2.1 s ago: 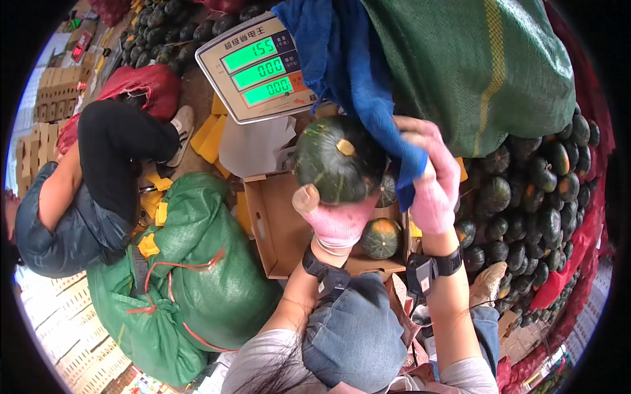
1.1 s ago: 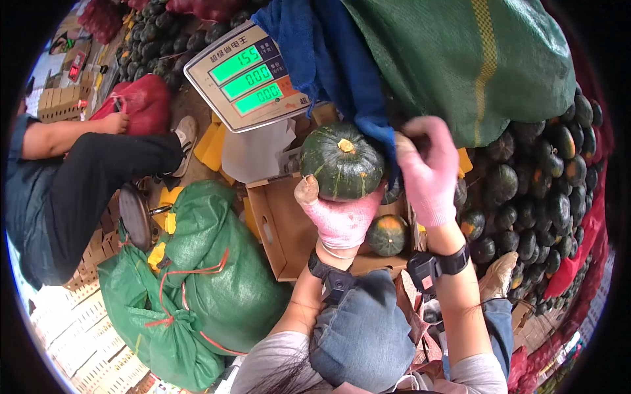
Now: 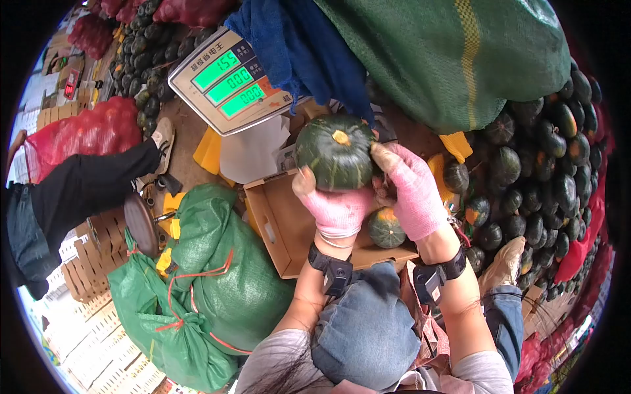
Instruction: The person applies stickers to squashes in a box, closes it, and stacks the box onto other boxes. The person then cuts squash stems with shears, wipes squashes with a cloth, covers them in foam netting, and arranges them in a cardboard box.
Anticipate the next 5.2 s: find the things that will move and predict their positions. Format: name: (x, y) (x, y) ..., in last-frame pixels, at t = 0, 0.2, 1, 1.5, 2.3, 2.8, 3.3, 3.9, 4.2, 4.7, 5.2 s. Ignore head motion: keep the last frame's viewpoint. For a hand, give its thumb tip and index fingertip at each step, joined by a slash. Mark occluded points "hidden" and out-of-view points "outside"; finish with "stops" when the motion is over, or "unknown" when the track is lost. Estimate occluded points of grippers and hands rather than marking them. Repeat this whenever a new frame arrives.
green squash with orange patch: (336, 154) (342, 149) (291, 211) (292, 196) stops
light green squash: hidden hidden hidden hidden hidden (507, 168) (507, 168) (500, 159) (480, 178) (320, 244) (306, 237)
left hand: (292, 174)/(334, 123) (295, 151)/(346, 125) (311, 226)/(288, 185) (284, 247)/(238, 228) (337, 294)/(329, 251) (351, 266)/(347, 225) (306, 262)/(300, 226) (320, 273)/(318, 230) (347, 264)/(341, 221) (319, 258)/(312, 223) (246, 249)/(248, 229)
right hand: (377, 151)/(379, 163) (368, 176)/(377, 160) (500, 205)/(499, 199) (494, 246)/(504, 229) (505, 285)/(527, 277) (445, 286)/(453, 272) (532, 217)/(533, 212) (504, 166)/(506, 149) (480, 189)/(488, 168) (428, 256)/(431, 217) (529, 261)/(530, 240)

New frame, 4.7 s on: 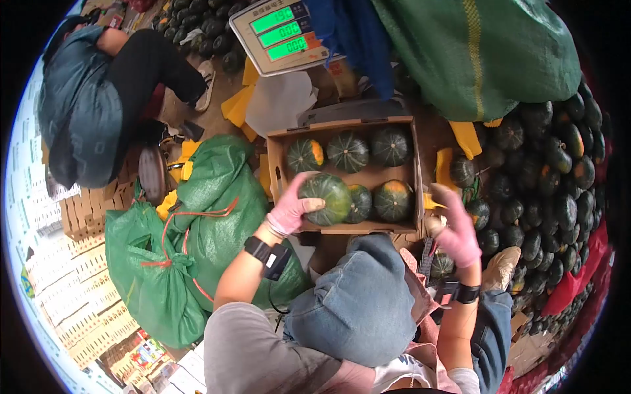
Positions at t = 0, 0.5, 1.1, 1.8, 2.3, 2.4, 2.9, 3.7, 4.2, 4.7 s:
light green squash: (325, 199) (312, 198) stops
small dark green squash: (359, 203) (359, 203) (359, 203) (359, 203) (370, 191) (369, 192) (354, 196) (302, 214) (260, 220) (321, 189)
striped green and orange squash: (467, 263) (467, 263) (467, 263) (467, 263) (467, 263) (467, 263) (466, 262) (442, 216) (363, 189) (363, 185)
left hand: (323, 204)/(322, 175) (255, 187)/(261, 171) (226, 209)/(235, 186) (287, 190)/(280, 176) (379, 209)/(376, 171) (376, 210)/(376, 172) (351, 201)/(360, 164) (287, 227)/(305, 181) (245, 233)/(256, 194) (303, 225)/(314, 161)
right hand: (427, 221)/(434, 187) (524, 256)/(527, 238) (518, 275)/(525, 261) (427, 229)/(428, 211) (454, 243)/(456, 240) (450, 239)/(455, 237) (454, 253)/(474, 266) (458, 237)/(456, 196) (379, 190)/(374, 170) (427, 261)/(440, 189)

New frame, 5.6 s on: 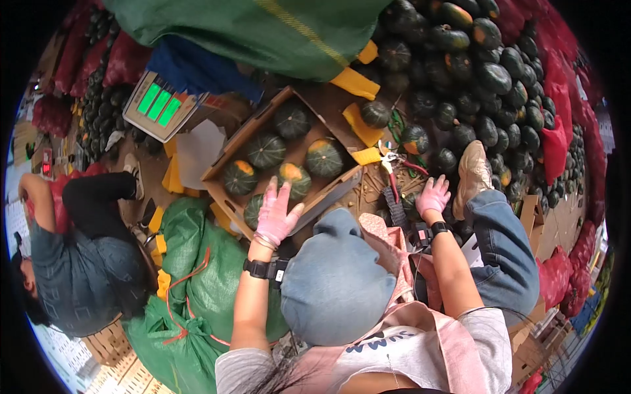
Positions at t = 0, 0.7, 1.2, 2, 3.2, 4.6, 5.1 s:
mottled green squash: (324, 159) (324, 159) (324, 159) (324, 159) (318, 152) (275, 148) (275, 148)
yellow foam net: (355, 84) (357, 109) (284, 197) (300, 219) (328, 205) (374, 161) (321, 157)
left hand: (301, 208)/(286, 181) (319, 195)/(305, 180) (283, 218)/(281, 212) (293, 220)/(298, 204) (328, 172)/(337, 157) (222, 130)/(221, 128) (240, 138)/(247, 134)
right hand: (422, 194)/(431, 177) (360, 113)/(367, 120) (300, 210)/(300, 194) (314, 222)/(303, 214) (347, 206)/(339, 203) (386, 133)/(389, 116) (312, 136)/(311, 119)

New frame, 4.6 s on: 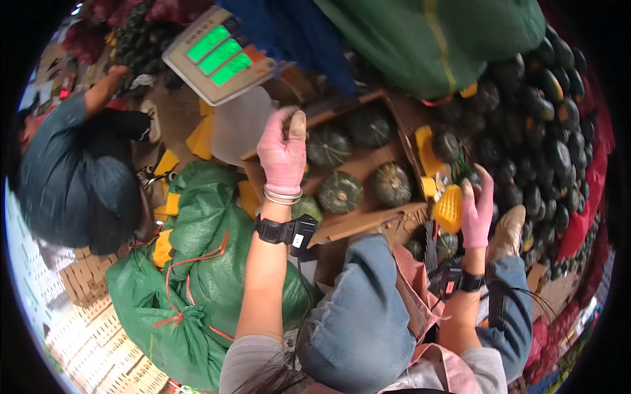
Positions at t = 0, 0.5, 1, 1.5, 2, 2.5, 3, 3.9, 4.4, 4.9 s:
dark green striped squash: (328, 146) (328, 146) (328, 146) (328, 146) (327, 159) (335, 190) (337, 196) (336, 203) (334, 200) (319, 156)
yellow foam net: (449, 209) (407, 192) (382, 226) (351, 226) (331, 161) (335, 203) (338, 191) (335, 199) (334, 198) (320, 157)
left hand: (299, 115)/(295, 110) (322, 135)/(328, 131) (381, 237)/(378, 200) (337, 219)/(344, 215) (310, 145)/(304, 140) (318, 193)/(312, 183) (310, 176)/(309, 174) (336, 232)/(323, 182) (333, 235)/(318, 176) (313, 184)/(303, 130)
right hand: (467, 184)/(475, 167) (403, 163)/(406, 142) (395, 186)/(401, 169) (367, 208)/(367, 199) (355, 149)/(354, 149) (356, 187)/(355, 173) (362, 168)/(364, 166) (364, 215)/(349, 183) (366, 211)/(350, 177) (349, 168)/(359, 135)

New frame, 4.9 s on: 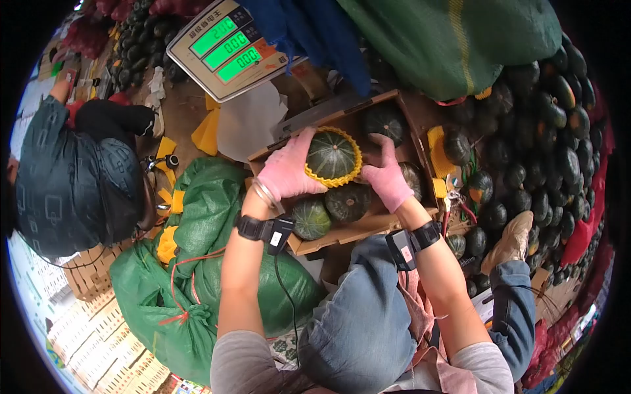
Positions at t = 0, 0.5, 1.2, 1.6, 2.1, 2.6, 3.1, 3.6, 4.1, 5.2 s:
dark green round squash: (385, 124) (385, 124) (385, 124) (385, 124) (385, 124) (385, 124) (385, 124) (385, 124) (386, 133) (344, 162)
yellow foam net: (440, 188) (440, 188) (443, 177) (413, 192) (386, 193) (390, 220) (379, 241) (387, 163) (380, 166) (342, 159)
left hand: (324, 185)/(314, 128) (333, 181)/(327, 140) (366, 216)/(367, 207) (422, 251)/(418, 216) (389, 214)/(382, 203) (375, 217)/(385, 191) (373, 258)/(385, 250) (367, 147)/(364, 140) (372, 146)/(364, 132) (326, 168)/(321, 149)
right hand: (361, 169)/(372, 134) (356, 185)/(374, 142) (452, 199)/(460, 194) (418, 234)/(428, 224) (407, 204)/(414, 180) (403, 228)/(393, 213) (391, 228)/(393, 221) (420, 155)/(415, 157) (394, 157)/(396, 145) (375, 168)/(364, 145)

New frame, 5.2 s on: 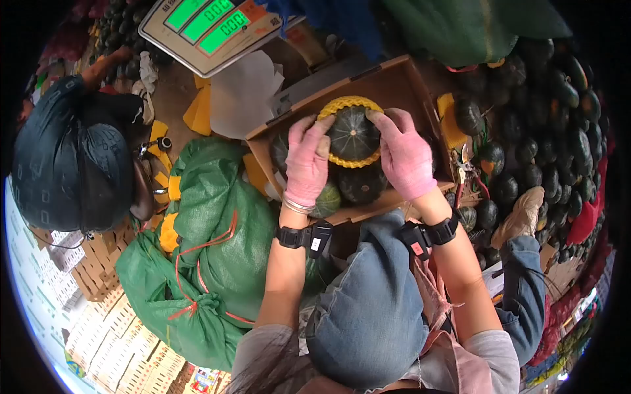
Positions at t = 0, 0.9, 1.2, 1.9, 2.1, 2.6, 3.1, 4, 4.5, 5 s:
mottled green squash: (437, 156) (437, 156) (437, 156) (407, 92) (400, 91) (400, 91) (400, 91) (400, 91) (376, 122) (339, 141)
dark green round squash: (352, 133) (407, 94) stops
yellow foam net: hidden (367, 127) (351, 129) (351, 129) (351, 129) (351, 129) (351, 129) (351, 129) hidden hidden
yellow foam net: (351, 131) (407, 96) (398, 123) stops
yellow foam net: (449, 120) (449, 120) (449, 115) (446, 103) (468, 140) (438, 150) (432, 196) (412, 195) (373, 128) (338, 134)
left hand: (332, 140)/(326, 120) (371, 140)/(356, 102) (403, 180)/(417, 145) (392, 120)/(407, 98) (459, 183)/(441, 166) (435, 191)/(429, 181) (413, 188)/(420, 177) (391, 170)/(397, 172) (342, 110)/(336, 104) (300, 117)/(301, 117)
right hand: (387, 139)/(374, 114) (376, 104)/(367, 87) (452, 108)/(462, 90) (450, 115)/(455, 114) (468, 161)/(474, 152) (450, 171)/(463, 161) (464, 209)/(455, 190) (470, 185)/(447, 170) (411, 115)/(413, 104) (366, 109)/(369, 109)

